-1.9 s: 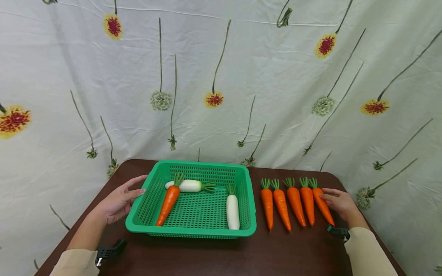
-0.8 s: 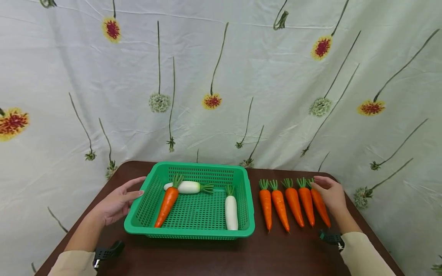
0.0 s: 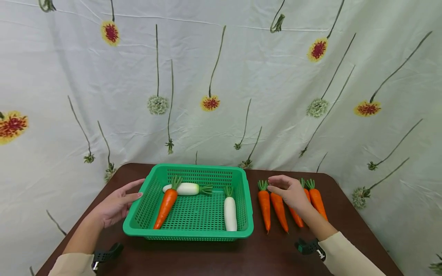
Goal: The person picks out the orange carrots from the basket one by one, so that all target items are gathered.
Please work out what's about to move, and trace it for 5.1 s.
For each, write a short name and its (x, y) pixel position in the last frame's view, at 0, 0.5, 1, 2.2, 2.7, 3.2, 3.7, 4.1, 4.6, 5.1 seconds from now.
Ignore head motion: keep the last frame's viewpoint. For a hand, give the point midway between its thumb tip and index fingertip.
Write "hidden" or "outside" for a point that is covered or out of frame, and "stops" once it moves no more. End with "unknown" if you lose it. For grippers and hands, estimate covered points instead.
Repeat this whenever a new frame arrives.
right hand: (259, 183) (239, 186) (225, 189) (187, 184) (174, 185) (165, 190) (161, 193) stops

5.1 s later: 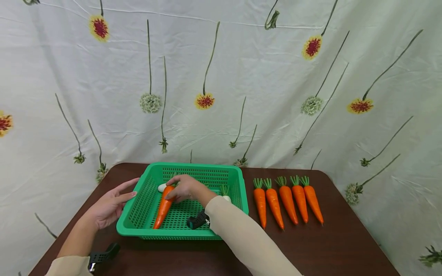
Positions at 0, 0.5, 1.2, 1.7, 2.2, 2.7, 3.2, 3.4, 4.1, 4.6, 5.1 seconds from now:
orange carrot with green top: (165, 204) (169, 202) (175, 196) (184, 194) (198, 190) (215, 190) (232, 190) (239, 191) (274, 198) (301, 198) (317, 201)
right hand: (157, 193) (159, 190) (165, 181) (172, 177) (186, 173) (204, 173) (222, 173) (230, 174) (264, 180) (291, 181) (307, 185)

